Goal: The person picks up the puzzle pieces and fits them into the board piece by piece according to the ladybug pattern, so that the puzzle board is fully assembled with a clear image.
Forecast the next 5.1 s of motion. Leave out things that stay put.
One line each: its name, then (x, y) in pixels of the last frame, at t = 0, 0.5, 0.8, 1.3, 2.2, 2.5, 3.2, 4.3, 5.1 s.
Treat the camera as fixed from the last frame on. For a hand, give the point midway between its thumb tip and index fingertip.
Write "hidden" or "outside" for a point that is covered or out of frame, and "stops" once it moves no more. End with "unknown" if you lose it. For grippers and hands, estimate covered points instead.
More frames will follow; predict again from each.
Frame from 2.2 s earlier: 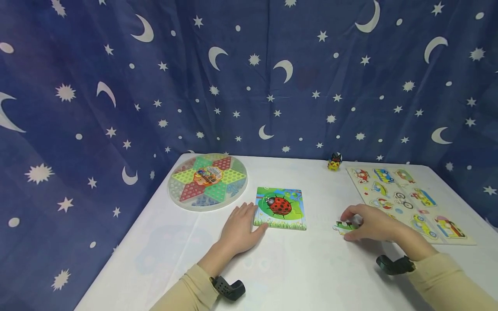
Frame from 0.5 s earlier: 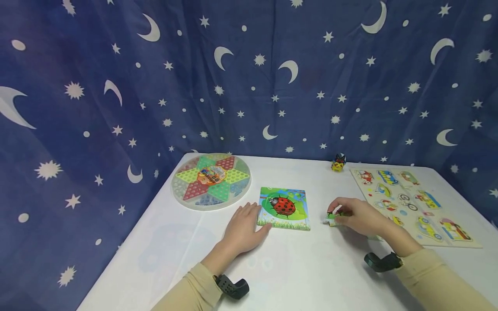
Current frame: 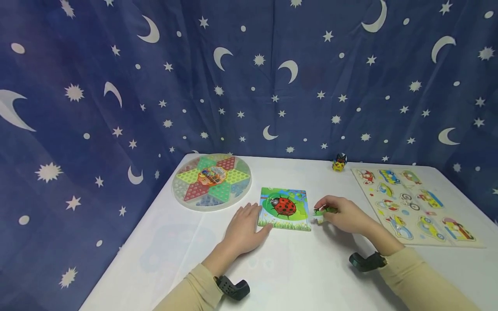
green puzzle piece with ladybug legs: (322, 214) (309, 213) (303, 215) (296, 216) (288, 217) (288, 217) (288, 217) stops
right hand: (319, 212) (306, 211) (301, 213) (297, 215) (291, 217) (291, 217) (290, 218) (284, 219) (288, 221)

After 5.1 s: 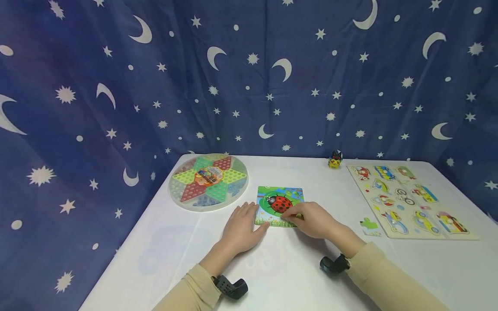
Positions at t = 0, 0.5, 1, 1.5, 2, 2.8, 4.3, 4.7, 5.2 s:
light green corner puzzle piece: (370, 226) (370, 226) (370, 226) (370, 225) (370, 224) (364, 224) (317, 217) (306, 214) (298, 214)
right hand: (285, 219) (307, 216) (330, 216) (349, 217) (361, 227) (359, 225) (314, 216) (303, 213) (295, 214)

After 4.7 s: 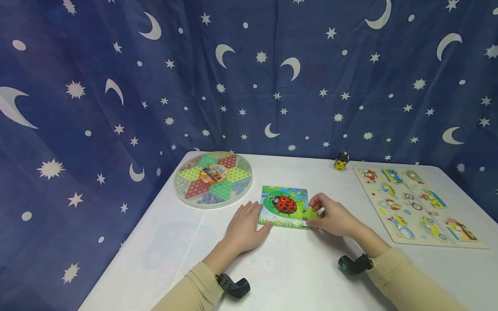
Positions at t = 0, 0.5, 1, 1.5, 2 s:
light green corner puzzle piece: (310, 215) (302, 216) stops
right hand: (308, 215) (300, 215) (298, 218) (300, 223) (309, 215)

